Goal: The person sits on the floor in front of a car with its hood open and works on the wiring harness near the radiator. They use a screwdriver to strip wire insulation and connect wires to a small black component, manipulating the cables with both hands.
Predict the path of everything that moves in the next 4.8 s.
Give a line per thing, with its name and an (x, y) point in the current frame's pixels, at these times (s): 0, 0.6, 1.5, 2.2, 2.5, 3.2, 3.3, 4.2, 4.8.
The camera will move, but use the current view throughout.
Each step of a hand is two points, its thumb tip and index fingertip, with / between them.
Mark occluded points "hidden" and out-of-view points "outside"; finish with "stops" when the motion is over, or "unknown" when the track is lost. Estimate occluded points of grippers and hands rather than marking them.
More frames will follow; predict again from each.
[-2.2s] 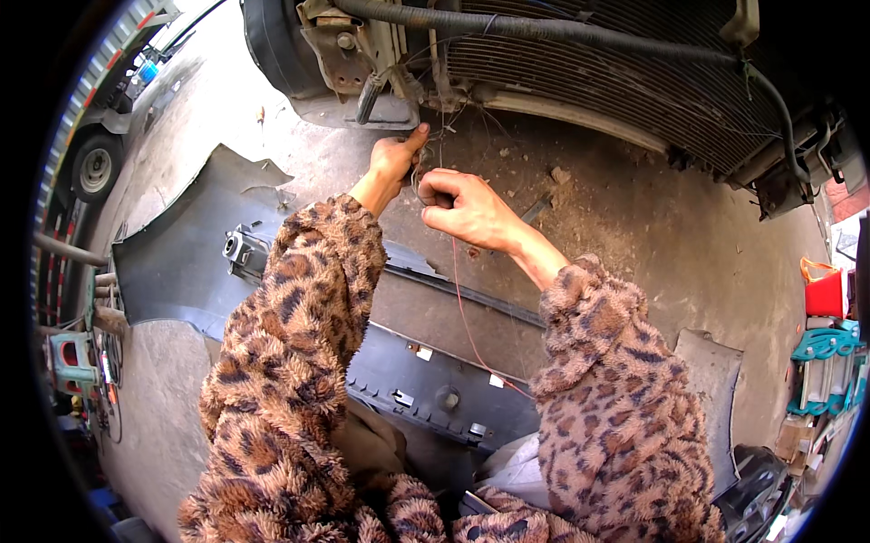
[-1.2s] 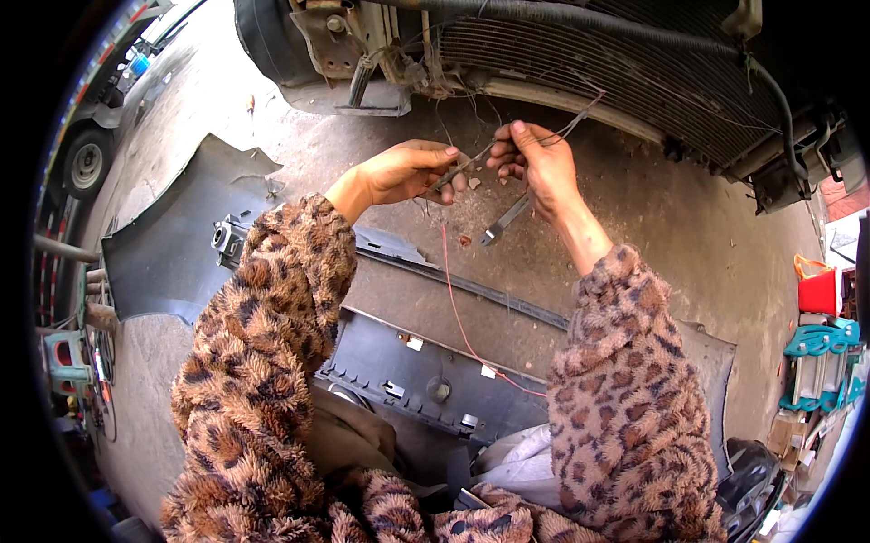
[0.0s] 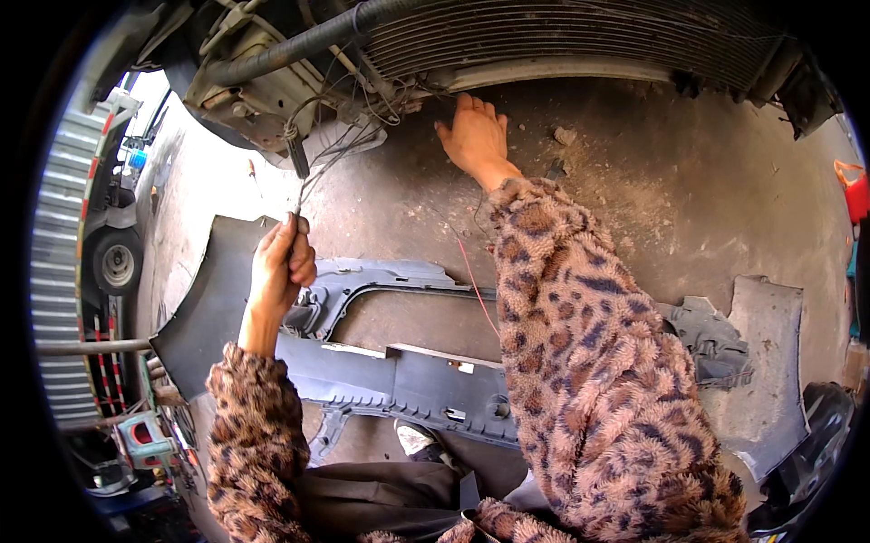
bundle of thin dark wires: (315, 174) (348, 161) (474, 131) (441, 117) (453, 129) (483, 92) (470, 104) (449, 123) (445, 122)
left hand: (286, 215)/(304, 230) (344, 190)/(364, 196) (419, 98)/(420, 100) (417, 229)/(406, 232) (397, 238)/(383, 246) (432, 92)/(441, 85) (426, 93)/(434, 87) (437, 112)/(454, 109) (434, 114)/(440, 120)
right hand: (443, 122)/(465, 107) (466, 126)/(468, 126) (528, 186)/(523, 185) (392, 181)/(393, 175) (384, 228)/(415, 225) (490, 115)/(490, 91) (492, 135)/(489, 111) (477, 153)/(476, 144) (446, 130)/(451, 119)

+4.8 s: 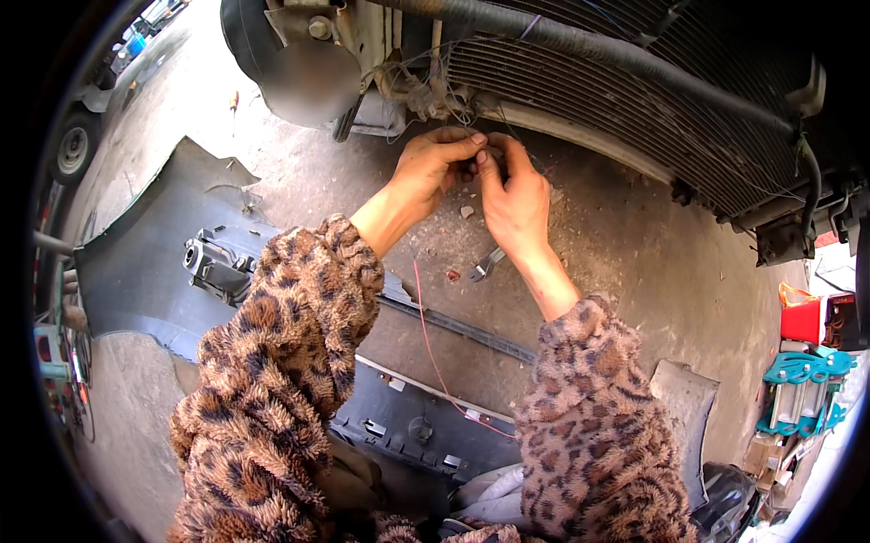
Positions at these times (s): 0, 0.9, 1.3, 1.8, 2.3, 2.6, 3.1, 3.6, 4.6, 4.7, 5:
bundle of thin dark wires: (484, 147) (450, 173) (471, 123) (485, 121) (501, 113) (498, 120) (481, 118) (488, 121) (486, 121) (488, 121) (493, 119)
left hand: (477, 134)/(477, 142) (438, 151)/(432, 156) (449, 113)/(463, 118) (475, 109)/(479, 111) (488, 103)/(492, 110) (483, 108)/(485, 115) (473, 113)/(480, 121) (481, 119)/(483, 118) (480, 117)/(484, 119) (481, 116)/(485, 118) (487, 115)/(490, 120)
right hand: (485, 155)/(490, 146) (447, 182)/(458, 185) (494, 131)/(495, 123) (492, 106)/(497, 106) (496, 106)/(510, 105) (490, 101)/(505, 109) (474, 111)/(487, 111) (486, 113)/(493, 103) (482, 106)/(489, 103) (483, 107)/(490, 105) (493, 90)/(498, 84)

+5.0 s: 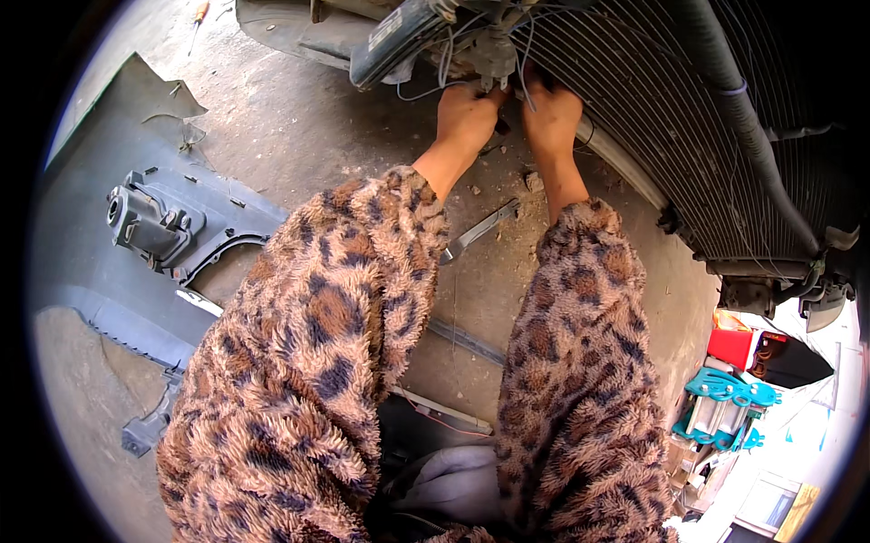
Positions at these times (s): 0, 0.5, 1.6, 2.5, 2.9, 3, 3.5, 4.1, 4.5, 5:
bundle of thin dark wires: (511, 95) (514, 101) (450, 74) (483, 90) (497, 99) (498, 106) (508, 101) (506, 103) (509, 96) (513, 105)
left hand: (506, 89)/(505, 94) (505, 90)/(504, 96) (449, 63)/(472, 65) (478, 96)/(476, 86) (502, 112)/(504, 92) (503, 115)/(508, 99) (505, 89)/(513, 95) (516, 107)/(523, 103) (507, 94)/(522, 99) (512, 99)/(534, 99)
right hand: (527, 65)/(530, 58) (526, 67)/(536, 64) (488, 65)/(489, 56) (476, 87)/(481, 91) (497, 80)/(504, 74) (495, 80)/(505, 70) (505, 79)/(510, 99) (502, 80)/(523, 78) (499, 64)/(522, 82) (522, 83)/(530, 82)

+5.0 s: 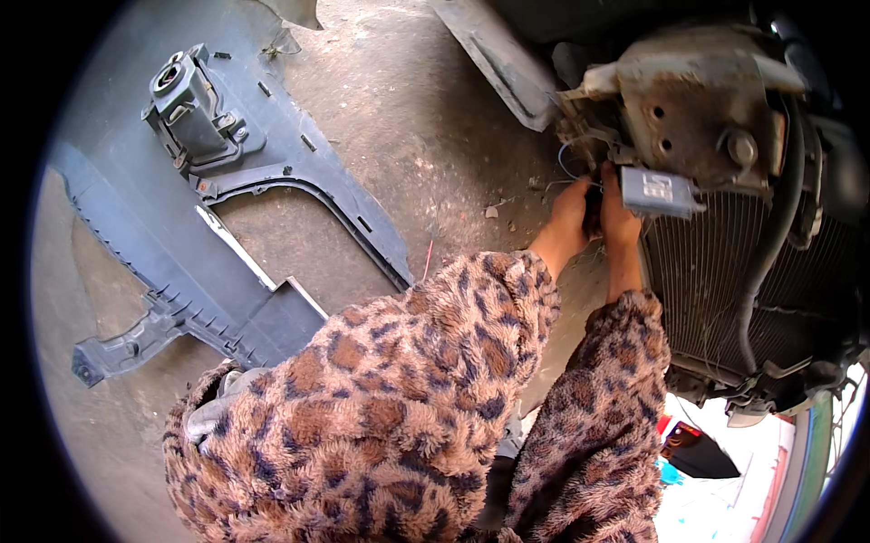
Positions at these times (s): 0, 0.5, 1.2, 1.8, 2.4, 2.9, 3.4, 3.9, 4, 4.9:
bundle of thin dark wires: (595, 190) (611, 205) (607, 206) (602, 201) (597, 194) (582, 207) (587, 177) (593, 164) (599, 171) (603, 194)
left hand: (596, 185)/(612, 194) (614, 190)/(620, 193) (607, 190)/(615, 194) (587, 201)/(595, 197) (589, 192)/(584, 203) (558, 216)/(551, 224) (570, 171)/(551, 166) (609, 162)/(598, 154) (611, 156)/(603, 144) (610, 197)/(604, 176)
right hand: (614, 181)/(616, 179) (624, 186)/(622, 196) (617, 199)/(621, 201) (592, 204)/(605, 196) (619, 212)/(629, 203) (577, 227)/(589, 219) (582, 184)/(573, 176) (588, 177)/(580, 167) (594, 178)/(586, 169) (588, 202)/(583, 197)

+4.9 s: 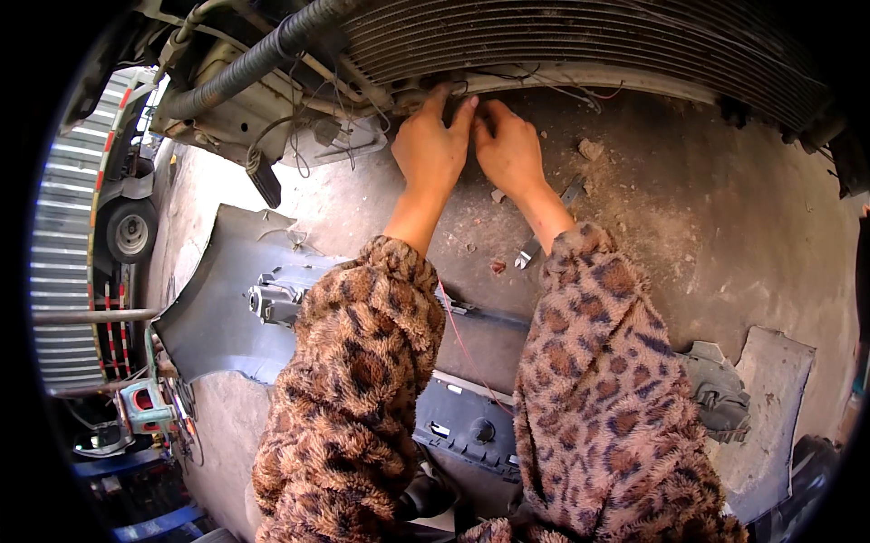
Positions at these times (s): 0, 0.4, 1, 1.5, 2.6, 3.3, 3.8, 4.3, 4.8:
bundle of thin dark wires: (476, 98) (485, 107) (456, 125) (425, 109) (471, 150) (601, 320) (581, 326) (433, 381) (445, 380)
long thin red wire: (459, 339) (459, 339) (459, 339) (459, 339) (459, 339) (494, 327) (515, 407) (477, 432) (463, 401)
left hand: (465, 98)/(451, 93) (486, 105)/(481, 109) (466, 153)/(460, 153) (420, 78)/(404, 90) (413, 83)/(406, 81) (598, 295)/(586, 292) (549, 333)/(547, 318) (384, 358)/(382, 357) (390, 363)/(388, 357)
right hand: (478, 119)/(482, 117) (482, 122)/(475, 120) (442, 101)/(437, 111) (442, 109)/(449, 106) (533, 212)/(530, 200) (574, 425)/(569, 419) (605, 324)/(611, 288) (477, 403)/(469, 387) (495, 371)/(496, 364)

